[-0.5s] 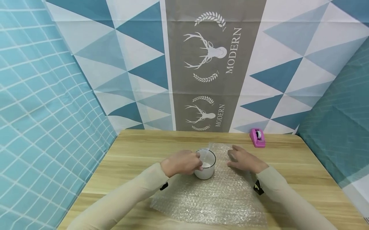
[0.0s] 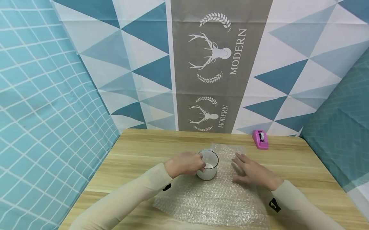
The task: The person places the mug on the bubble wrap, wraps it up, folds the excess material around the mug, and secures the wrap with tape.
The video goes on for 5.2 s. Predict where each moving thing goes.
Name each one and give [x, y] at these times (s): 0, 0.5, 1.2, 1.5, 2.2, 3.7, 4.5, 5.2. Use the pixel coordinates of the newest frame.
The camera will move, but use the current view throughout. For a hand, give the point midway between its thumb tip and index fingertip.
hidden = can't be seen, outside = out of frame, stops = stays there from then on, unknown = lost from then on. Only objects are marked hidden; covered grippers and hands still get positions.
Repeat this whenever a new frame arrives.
sheet of bubble wrap: [212, 194] [210, 194] [211, 193] [211, 193] [211, 192] [209, 187] [203, 185] [201, 185]
right hand: [231, 170] [237, 193] [251, 218] [250, 222] [247, 217] [241, 175] [225, 159] [225, 158]

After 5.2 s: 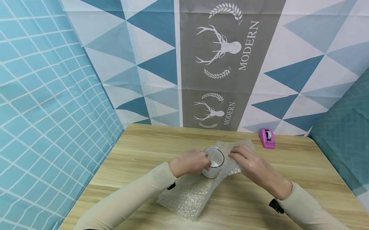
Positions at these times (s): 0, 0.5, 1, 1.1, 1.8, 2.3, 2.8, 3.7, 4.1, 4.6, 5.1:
right hand: [232, 158] [229, 156] [227, 154] [226, 153] [223, 151] [221, 150] [218, 155] [215, 152] [216, 157] [215, 162] [215, 166]

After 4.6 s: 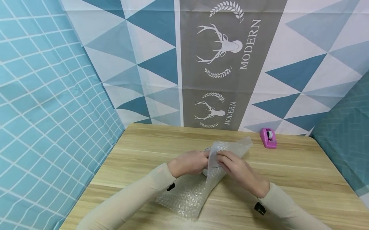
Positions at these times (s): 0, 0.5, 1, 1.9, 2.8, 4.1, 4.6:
left hand: [207, 167] [203, 166] [205, 166] [204, 167] [202, 164] [198, 165] [196, 164]

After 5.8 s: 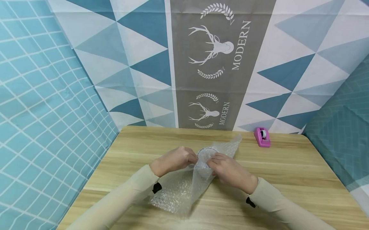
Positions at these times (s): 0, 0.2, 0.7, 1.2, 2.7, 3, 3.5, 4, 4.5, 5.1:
left hand: [188, 164] [189, 164] [192, 166] [193, 166] [193, 165] [191, 167] [184, 180] [174, 184] [168, 192] [164, 212]

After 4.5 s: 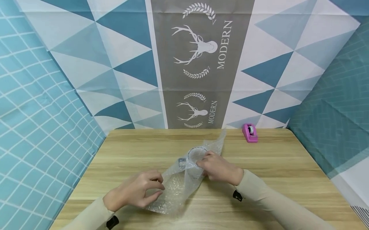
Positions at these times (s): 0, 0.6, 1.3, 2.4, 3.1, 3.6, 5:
left hand: [158, 195] [155, 215] [152, 202] [157, 202] [160, 198] [162, 196] [165, 190]

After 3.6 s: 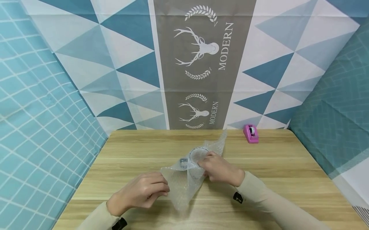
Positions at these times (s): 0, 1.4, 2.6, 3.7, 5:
sheet of bubble wrap: [191, 174] [193, 174] [194, 173] [196, 172] [198, 171]
left hand: [165, 195] [168, 190] [172, 183] [179, 176] [187, 170]

